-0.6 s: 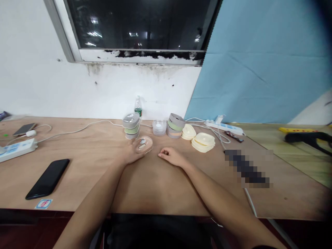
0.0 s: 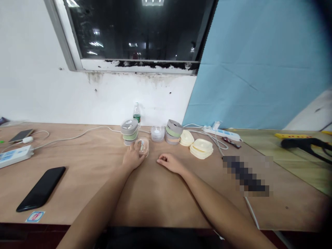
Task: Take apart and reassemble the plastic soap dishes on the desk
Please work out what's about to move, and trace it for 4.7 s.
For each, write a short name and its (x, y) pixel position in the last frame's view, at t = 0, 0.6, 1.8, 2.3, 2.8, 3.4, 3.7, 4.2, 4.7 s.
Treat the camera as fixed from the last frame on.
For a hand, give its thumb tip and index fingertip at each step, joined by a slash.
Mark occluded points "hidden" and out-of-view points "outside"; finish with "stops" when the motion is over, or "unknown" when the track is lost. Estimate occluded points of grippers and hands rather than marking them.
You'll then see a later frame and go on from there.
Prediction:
pink soap dish with clear lid: (142, 147) (144, 139) stops
gray slotted soap dish shell: (175, 127) (175, 127) (175, 127) (175, 121) (162, 152) (161, 159) (160, 163) stops
left hand: (145, 154)/(141, 142) (146, 146)/(145, 139) (157, 162)/(158, 155) (157, 161)/(158, 155) (154, 153)/(148, 140) (153, 154)/(153, 152) (153, 155)/(151, 152) stops
right hand: (158, 161)/(159, 162) (174, 146)/(174, 148) (185, 137)/(187, 132) (178, 128)/(177, 126) (172, 153)/(170, 153) (170, 151)/(174, 158) (167, 155)/(175, 162) (168, 154)/(173, 160) (196, 146)/(198, 143)

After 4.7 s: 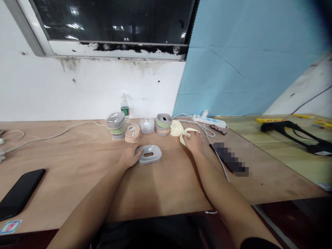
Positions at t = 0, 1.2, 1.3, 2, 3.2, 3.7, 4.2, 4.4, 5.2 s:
gray slotted soap dish shell: (149, 154) (154, 143) (154, 143) (153, 142) (144, 162) (145, 158) (147, 152) stops
cream soap dish tray: (189, 135) (138, 152) (139, 159) (146, 166) (141, 171) (142, 167) (143, 162) stops
left hand: (143, 149)/(142, 145) (132, 139)/(135, 142) (134, 145)/(132, 150) (142, 158)/(137, 157) (139, 153)/(135, 155) (140, 149)/(138, 152) (139, 149)/(138, 150) (138, 151)/(136, 153) (141, 153)/(136, 154)
right hand: (185, 135)/(187, 133) (150, 163)/(146, 163) (151, 166)/(148, 168) (162, 134)/(159, 130) (150, 174)/(140, 152) (149, 169)/(141, 148) (150, 165)/(146, 143) (149, 164)/(146, 142) (152, 166)/(148, 142)

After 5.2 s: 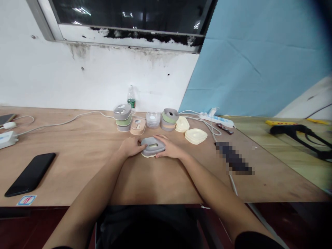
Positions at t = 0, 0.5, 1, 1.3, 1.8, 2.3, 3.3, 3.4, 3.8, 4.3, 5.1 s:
gray slotted soap dish shell: (153, 145) (151, 148) (150, 149) (150, 148) (150, 149) (150, 149) (154, 145) (154, 144) (148, 133) (138, 122) (138, 120)
cream soap dish tray: (149, 155) (151, 156) (150, 156) (150, 155) (150, 156) (150, 156) (155, 152) (155, 152) (150, 140) hidden hidden
clear soap dish lid with sticker: (153, 118) (153, 118) (152, 117) (154, 116) (152, 134) (150, 143) (155, 142) (154, 141) (148, 130) (138, 120) (138, 117)
left hand: (147, 145)/(141, 145) (142, 143)/(142, 142) (140, 143)/(141, 141) (142, 140)/(140, 137) (143, 134)/(140, 127) (142, 139)/(139, 141) (149, 155)/(148, 135) (149, 155)/(149, 135) (146, 144)/(144, 128) (142, 129)/(132, 120) (149, 142)/(148, 138)
right hand: (156, 158)/(153, 135) (155, 144)/(154, 137) (154, 121)/(151, 117) (157, 122)/(158, 120) (163, 137)/(165, 128) (158, 140)/(155, 139) (164, 136)/(162, 140) (164, 136)/(163, 140) (167, 132)/(165, 140) (164, 135)/(163, 141) (187, 134)/(189, 132)

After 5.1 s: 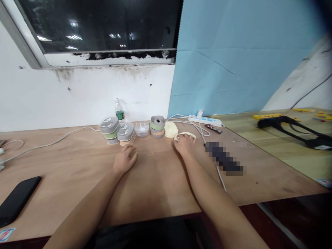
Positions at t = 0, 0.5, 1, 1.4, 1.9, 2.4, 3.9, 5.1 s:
cream soap dish tray: (186, 137) (175, 125) (135, 163) (138, 163) (139, 161) (138, 167) stops
gray slotted soap dish shell: (158, 120) (158, 120) (158, 120) (157, 121) (152, 126) (137, 154) (138, 160) (140, 159)
clear soap dish lid with sticker: (142, 128) (142, 128) (142, 128) (142, 128) (142, 128) (142, 128) (141, 139) (141, 154)
left hand: (136, 153)/(136, 149) (137, 151)/(137, 149) (130, 156)/(127, 154) (130, 156)/(127, 158) (132, 155)/(129, 156) (130, 150)/(132, 143) (131, 149)/(127, 136) (132, 151)/(133, 155)
right hand: (176, 140)/(178, 137) (169, 135)/(170, 132) (149, 160)/(144, 161) (161, 125)/(158, 121) (154, 138)/(158, 133) (148, 149)/(147, 143) (148, 149)/(151, 144) (146, 149)/(153, 157)

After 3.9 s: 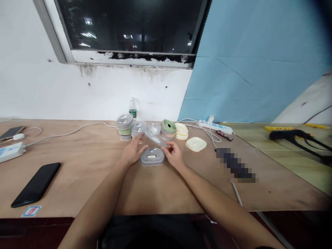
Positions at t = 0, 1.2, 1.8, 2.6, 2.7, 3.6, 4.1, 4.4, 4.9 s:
gray slotted soap dish shell: (152, 157) (153, 157) (154, 154) (140, 124) stops
clear soap dish lid with sticker: (154, 138) (152, 152) (155, 150) (139, 121) stops
cream soap dish tray: (196, 144) (196, 144) (196, 144) (196, 144) (196, 144) (196, 144) (191, 143) (174, 154) (161, 158)
left hand: (146, 146)/(143, 133) (146, 148)/(145, 152) (151, 166)/(150, 144) (145, 130)/(134, 119) (146, 130)/(134, 121) (154, 135)/(147, 125) (169, 161)/(167, 154) (172, 166)/(169, 150) (159, 162)/(151, 162)
right hand: (162, 147)/(165, 144) (159, 147)/(165, 156) (162, 144)/(167, 152) (164, 142)/(167, 150) (164, 143)/(167, 150) (172, 139)/(172, 144) (178, 143)/(182, 142) (179, 137)/(180, 141) (173, 133)/(174, 127)

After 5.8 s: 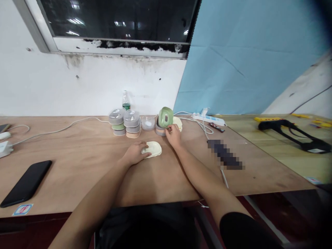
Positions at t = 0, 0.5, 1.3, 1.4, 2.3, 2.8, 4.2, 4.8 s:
cream soap dish tray: (151, 149) (149, 149) (149, 156) (149, 157) (143, 154) stops
green slotted soap dish shell: (165, 118) (150, 134) (149, 148) (149, 148) (143, 147) stops
clear soap dish lid with sticker: (148, 123) (148, 123) (148, 123) (148, 123) (148, 122) hidden (145, 144) (145, 145)
left hand: (151, 154)/(149, 148) (143, 140)/(135, 127) (139, 144)/(141, 140) (139, 145)/(141, 140) (134, 144)/(136, 140) (139, 140)/(137, 137) (135, 143)/(137, 144) (138, 144)/(137, 139)
right hand: (167, 130)/(167, 128) (159, 138)/(161, 131) (157, 142)/(163, 147) (157, 142)/(162, 147) (148, 130)/(148, 126) unknown

